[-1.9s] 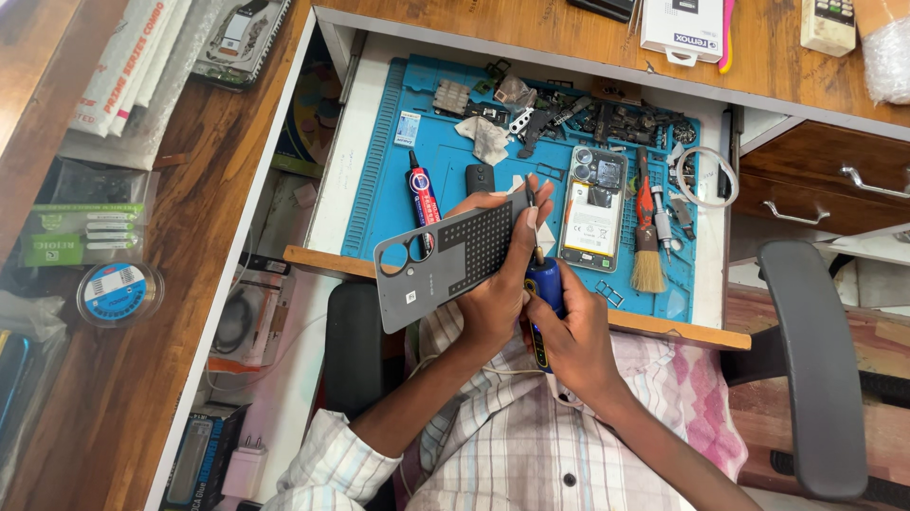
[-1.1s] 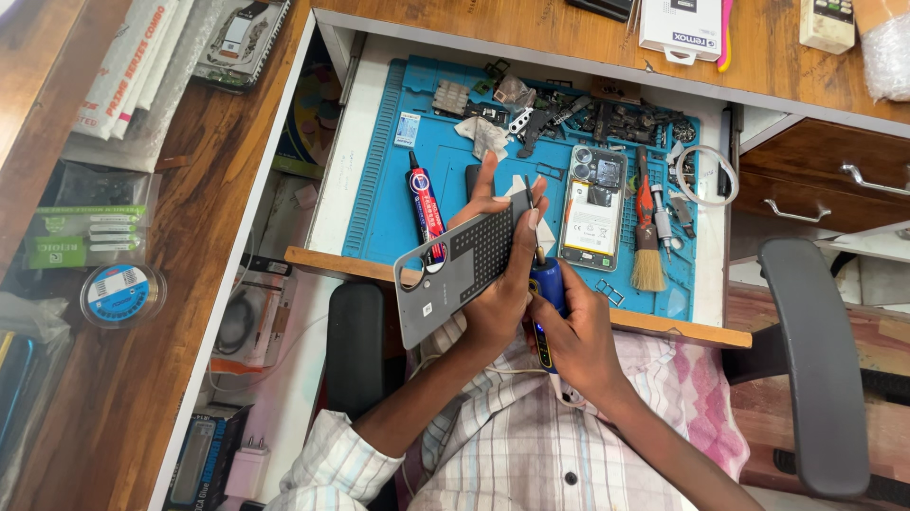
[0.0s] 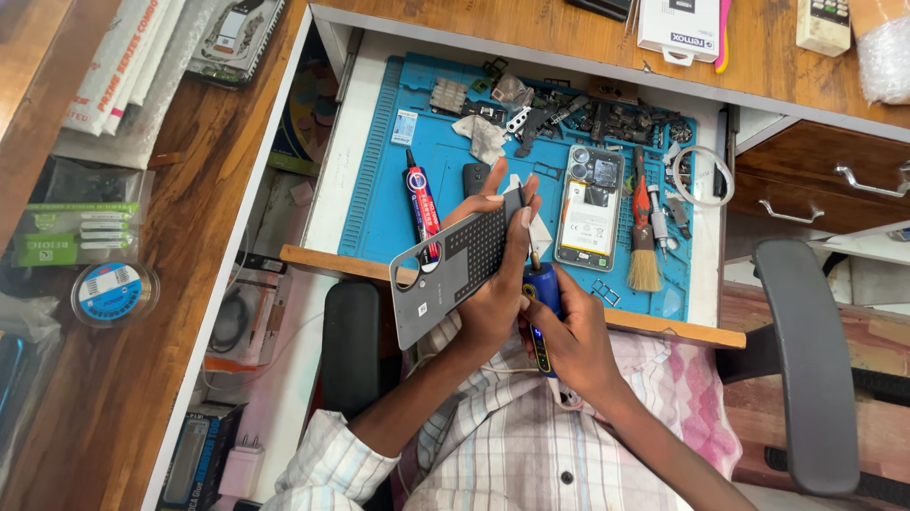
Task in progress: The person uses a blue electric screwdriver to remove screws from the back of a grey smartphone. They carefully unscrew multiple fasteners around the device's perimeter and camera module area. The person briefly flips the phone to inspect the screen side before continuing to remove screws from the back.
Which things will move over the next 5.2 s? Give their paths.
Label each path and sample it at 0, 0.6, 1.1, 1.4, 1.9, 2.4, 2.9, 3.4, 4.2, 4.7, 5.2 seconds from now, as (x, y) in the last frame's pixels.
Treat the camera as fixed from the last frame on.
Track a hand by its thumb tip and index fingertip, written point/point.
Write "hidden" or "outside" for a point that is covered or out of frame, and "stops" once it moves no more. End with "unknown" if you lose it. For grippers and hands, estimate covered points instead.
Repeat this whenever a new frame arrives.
grey phone back cover: (456, 267) (456, 268) (460, 271) (462, 273) (473, 282) (462, 286) (542, 248) (512, 256) (473, 221) (478, 221) (476, 228)
blue electric screwdriver: (542, 298) (542, 301) (544, 302) (545, 302) (547, 300) (553, 296) (648, 251) (588, 213) (520, 245) (515, 247) (506, 249)
left hand: (521, 221)/(505, 200) (521, 220)/(502, 198) (521, 221)/(500, 197) (525, 222)/(505, 197) (527, 223)/(516, 203) (524, 218)/(507, 199) (598, 308)/(560, 178) (489, 177)/(549, 167) (468, 160)/(514, 146) (470, 162)/(514, 151) (471, 163)/(515, 154)
right hand: (523, 298)/(520, 293) (523, 300)/(521, 295) (528, 302)/(520, 295) (527, 301)/(521, 294) (531, 300)/(523, 291) (536, 295)/(531, 286) (615, 240)/(631, 217) (545, 206)/(566, 190) (502, 254)/(509, 225) (493, 251)/(508, 222) (483, 255)/(506, 233)

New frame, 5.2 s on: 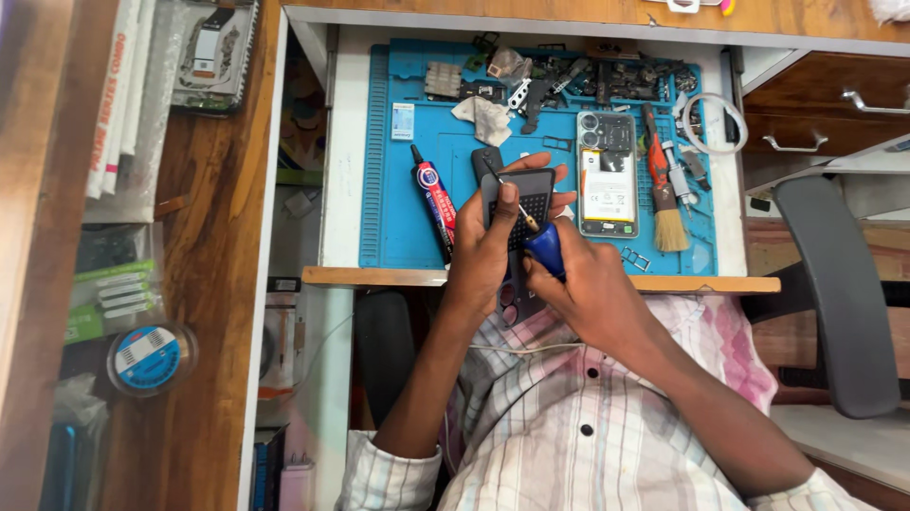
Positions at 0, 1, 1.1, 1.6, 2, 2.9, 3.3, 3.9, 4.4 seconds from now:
left hand: (510, 182)/(544, 160) (512, 181)/(533, 154) stops
right hand: (527, 264)/(544, 237) (531, 265)/(553, 245) (529, 265)/(554, 245) (533, 265)/(561, 238) (531, 263)/(562, 241) (533, 260)/(556, 231) (532, 260)/(555, 228) (536, 262)/(563, 228) (537, 263)/(563, 226)

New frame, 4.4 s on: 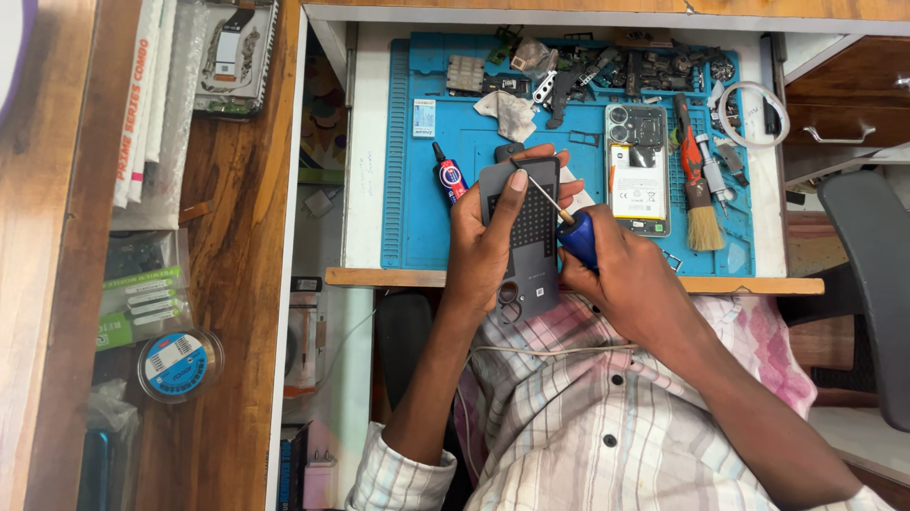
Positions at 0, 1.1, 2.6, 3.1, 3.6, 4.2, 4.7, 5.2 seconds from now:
right hand: (558, 265)/(586, 226) (563, 253)/(590, 226) (574, 266)/(575, 198) (568, 264)/(569, 201) stops

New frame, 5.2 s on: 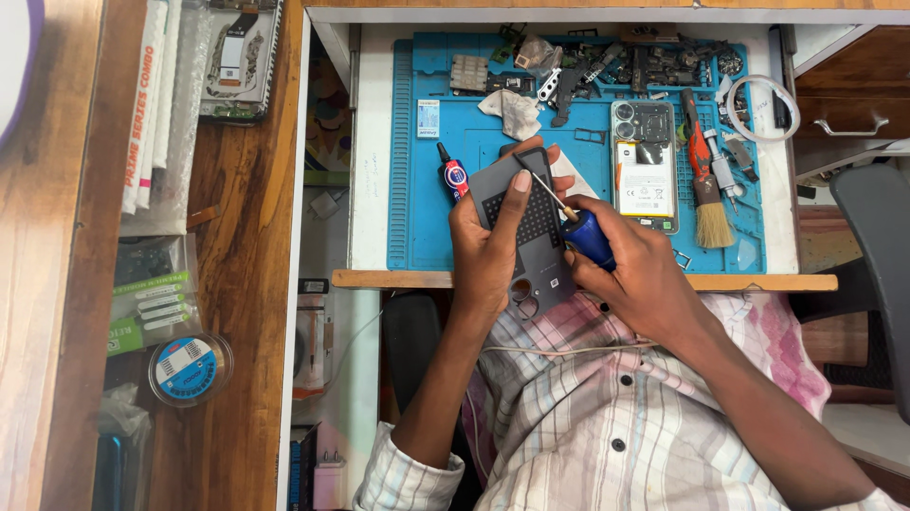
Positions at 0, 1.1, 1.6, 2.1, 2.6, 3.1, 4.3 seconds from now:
blue electric screwdriver: (590, 241) (590, 234) (606, 231) (595, 238) stops
left hand: (524, 174)/(537, 143) (530, 179)/(545, 150) (540, 182)/(546, 140) (540, 178)/(559, 154) (539, 179)/(556, 153) (535, 178)/(552, 150) (535, 177)/(551, 147)
right hand: (568, 260)/(575, 200) (570, 249)/(578, 193) (586, 245)/(588, 184) (574, 256)/(578, 195) (570, 251)/(580, 196) (569, 250)/(578, 195) (571, 250)/(579, 202)

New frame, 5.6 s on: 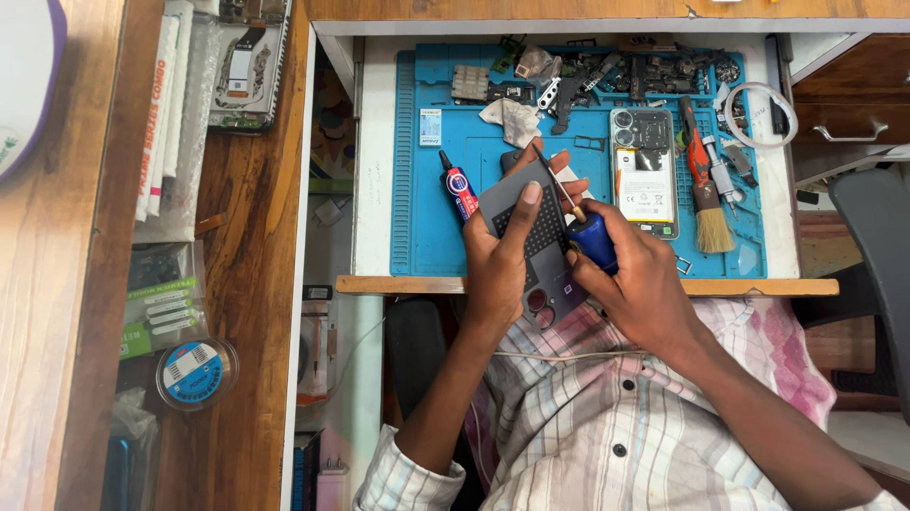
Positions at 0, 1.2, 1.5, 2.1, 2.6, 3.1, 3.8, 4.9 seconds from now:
grey phone back cover: (535, 243) (519, 232) (514, 232) (553, 233) (526, 226) (527, 228) (527, 234) (537, 231)
blue electric screwdriver: (594, 243) (570, 270) (567, 276) (665, 226) (679, 228) (546, 314) (538, 317) (538, 315)
left hand: (533, 186)/(535, 143) (531, 210)/(513, 154) (515, 211)/(502, 158) (385, 215)/(470, 142) (495, 192)/(541, 142) (502, 178)/(538, 199) (516, 199)/(542, 202) (507, 202)/(541, 204)
right hand: (570, 259)/(583, 208) (551, 282)/(575, 200) (550, 291)/(568, 203) (617, 241)/(618, 187) (631, 235)/(649, 186) (531, 333)/(522, 305) (521, 339)/(515, 312) (522, 333)/(517, 314)

